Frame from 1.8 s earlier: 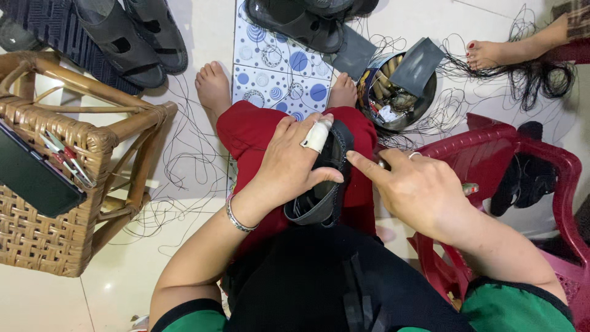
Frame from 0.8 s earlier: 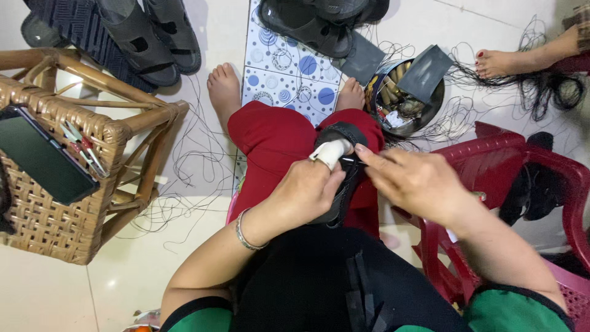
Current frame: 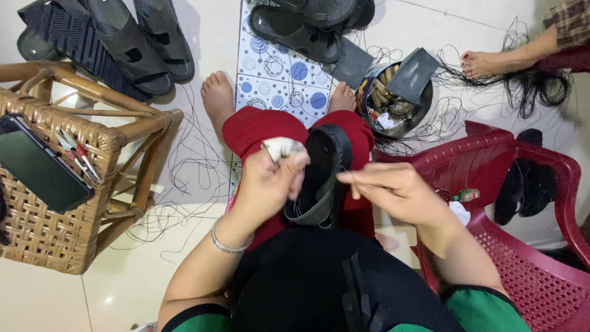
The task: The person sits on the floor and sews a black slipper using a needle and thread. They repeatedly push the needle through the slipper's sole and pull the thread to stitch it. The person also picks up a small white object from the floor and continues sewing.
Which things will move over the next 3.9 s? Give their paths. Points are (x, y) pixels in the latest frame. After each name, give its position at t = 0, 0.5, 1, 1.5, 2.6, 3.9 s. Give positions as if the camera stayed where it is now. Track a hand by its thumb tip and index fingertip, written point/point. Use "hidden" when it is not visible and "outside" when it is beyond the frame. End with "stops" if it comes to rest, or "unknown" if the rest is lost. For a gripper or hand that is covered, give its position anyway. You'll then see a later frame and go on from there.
sewing awl needle: (465, 126) (537, 106) (480, 127) (403, 155) (350, 153) (339, 152)
black sewing thread: (318, 172) (363, 152) (218, 133) hidden hidden hidden
left hand: (302, 153)/(307, 158) (288, 192)/(258, 202) (145, 93)/(186, 78) (327, 147)/(318, 130) (341, 173)/(328, 118) (338, 168)/(332, 166)
right hand: (357, 186)/(340, 177) (526, 91)/(528, 83) (361, 173)/(354, 169) (375, 144)/(365, 164) (374, 164)/(354, 146) (353, 159)/(350, 150)

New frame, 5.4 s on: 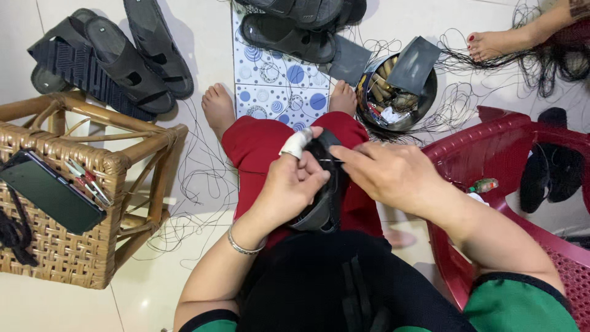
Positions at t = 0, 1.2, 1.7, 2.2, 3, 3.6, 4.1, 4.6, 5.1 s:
black slipper: (324, 184) (318, 180) (318, 180) (318, 180) (318, 180) (318, 180) (343, 181) (338, 189) (327, 194)
sewing awl needle: (336, 161) (393, 154) (387, 197) (379, 180) (367, 156) (403, 160) (411, 171) (405, 180) (382, 205)
black sewing thread: hidden (352, 152) (342, 195) (359, 174) (219, 143) hidden hidden hidden (243, 206)
left hand: (337, 165)/(330, 169) (309, 154)/(300, 156) (284, 139)/(280, 148) (278, 193)/(268, 194) (132, 101)/(165, 100) (167, 155)/(169, 164) (293, 235)/(273, 190) (294, 237)/(290, 200) (60, 267)/(67, 220)
right hand: (349, 165)/(337, 153) (375, 151)/(369, 149) (367, 196)/(355, 203) (578, 64)/(567, 70) (366, 130)/(361, 154) (371, 151)/(374, 128) (374, 171)/(399, 115) (376, 182)/(382, 145) (355, 191)/(376, 166)

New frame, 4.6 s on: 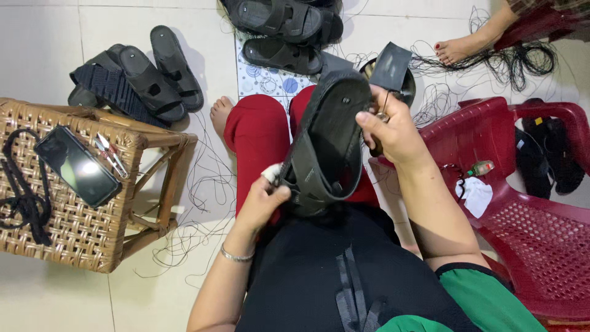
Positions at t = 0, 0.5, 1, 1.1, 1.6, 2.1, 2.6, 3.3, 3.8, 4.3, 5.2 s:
black slipper: (328, 140) (316, 129) (303, 138) (304, 134) (304, 134) (311, 131) (306, 129) (311, 122) (313, 124) (302, 128) (302, 128)
sewing awl needle: (382, 113) (365, 134) (348, 140) (361, 132) (341, 127) (350, 126) (315, 125) (323, 124) (381, 125) (345, 141) hidden
black sewing thread: hidden (243, 143) (290, 134) (298, 132) (256, 139) hidden hidden hidden hidden (306, 136) (338, 158)
left hand: (293, 187)/(287, 161) (87, 172)/(99, 129) (249, 153)/(222, 133) (295, 153)/(276, 120) (166, 126)/(133, 122) (317, 148)/(305, 96) (319, 143)/(304, 96) (315, 134)/(315, 133) (317, 142)/(308, 126) (279, 123)/(281, 124) (204, 129)/(200, 115)
right hand: (358, 116)/(358, 87) (340, 126)/(353, 96) (325, 138)/(330, 113) (337, 130)/(342, 104) (358, 141)/(335, 126) (350, 135)/(331, 128) (325, 130)/(324, 122) (330, 128)/(327, 115) (367, 134)/(355, 122) (343, 143)/(334, 151) (551, 90)/(547, 95)

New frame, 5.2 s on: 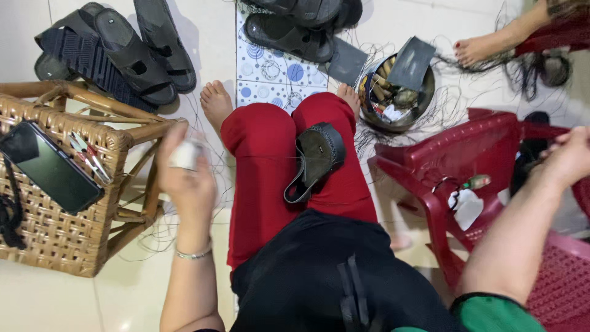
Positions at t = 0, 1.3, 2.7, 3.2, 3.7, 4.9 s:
sewing awl needle: hidden (374, 176) (330, 153) hidden hidden (377, 158)
black sewing thread: (346, 180) hidden (244, 156) hidden hidden hidden
left hand: (203, 147)/(199, 131) (315, 166)/(312, 167) (332, 173)/(320, 123) (318, 169)/(317, 166) (326, 159)/(328, 136) (305, 148)/(300, 150)
right hand: (574, 129)/(568, 133) (344, 171)/(346, 167) (340, 160)/(343, 149) (346, 159)/(337, 143) (376, 163)/(347, 140) (356, 155)/(347, 156)

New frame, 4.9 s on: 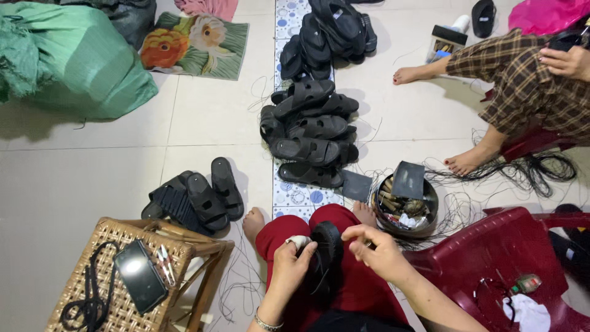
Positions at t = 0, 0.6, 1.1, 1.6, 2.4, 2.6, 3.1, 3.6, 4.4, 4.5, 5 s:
sewing awl needle: (367, 243) (362, 246) (366, 238) (434, 230) (525, 221) (545, 219) (366, 265) (358, 257) (347, 245) (345, 244) (366, 237)
black sewing thread: hidden hidden hidden (342, 249) (284, 251) (295, 255) (288, 244) (281, 232) (292, 260) (292, 259) hidden
left hand: (314, 243)/(312, 246) (320, 244)/(316, 245) (322, 243)/(317, 246) (315, 236)/(308, 248) (220, 249)/(216, 261) (250, 243)/(244, 232) (294, 243)/(303, 231) (231, 227)/(239, 226) (225, 243)/(221, 254) (241, 245)/(228, 249) (335, 250)/(326, 217)
right hand: (349, 241)/(345, 244) (344, 244)/(347, 249) (349, 236)/(347, 245) (354, 243)/(365, 257) (487, 201)/(488, 206) (518, 206)/(528, 201) (353, 265)/(344, 259) (364, 216)/(361, 243) (369, 240)/(347, 218) (367, 250)/(345, 236) (378, 255)/(348, 238)

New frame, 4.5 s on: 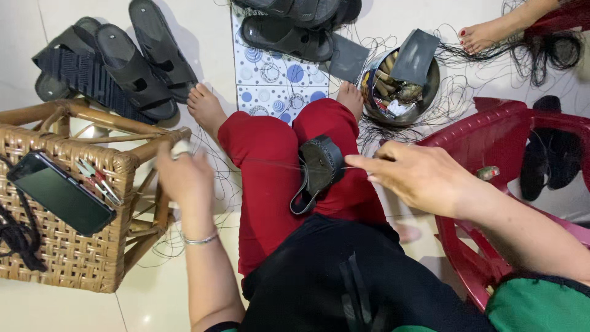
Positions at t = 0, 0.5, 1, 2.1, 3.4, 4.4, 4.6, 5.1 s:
sewing awl needle: (350, 167) (377, 159) (336, 162) (336, 165) (382, 188) (379, 185) (379, 184) (393, 149)
black sewing thread: (272, 164) hidden hidden (261, 160) (252, 142) (272, 151) (280, 166) hidden
left hand: (203, 149)/(185, 155) (341, 182)/(330, 132) (341, 181)/(327, 132) (331, 215)/(330, 207) (315, 161)/(310, 149) (223, 157)/(252, 139) (201, 135)/(228, 138) (298, 171)/(293, 150)
right hand: (378, 178)/(351, 157) (389, 182)/(353, 158) (343, 169)/(348, 156) (347, 173)/(353, 164) (374, 179)/(380, 192) (353, 185)/(344, 167) (367, 160)/(362, 186) (369, 165)/(362, 147)

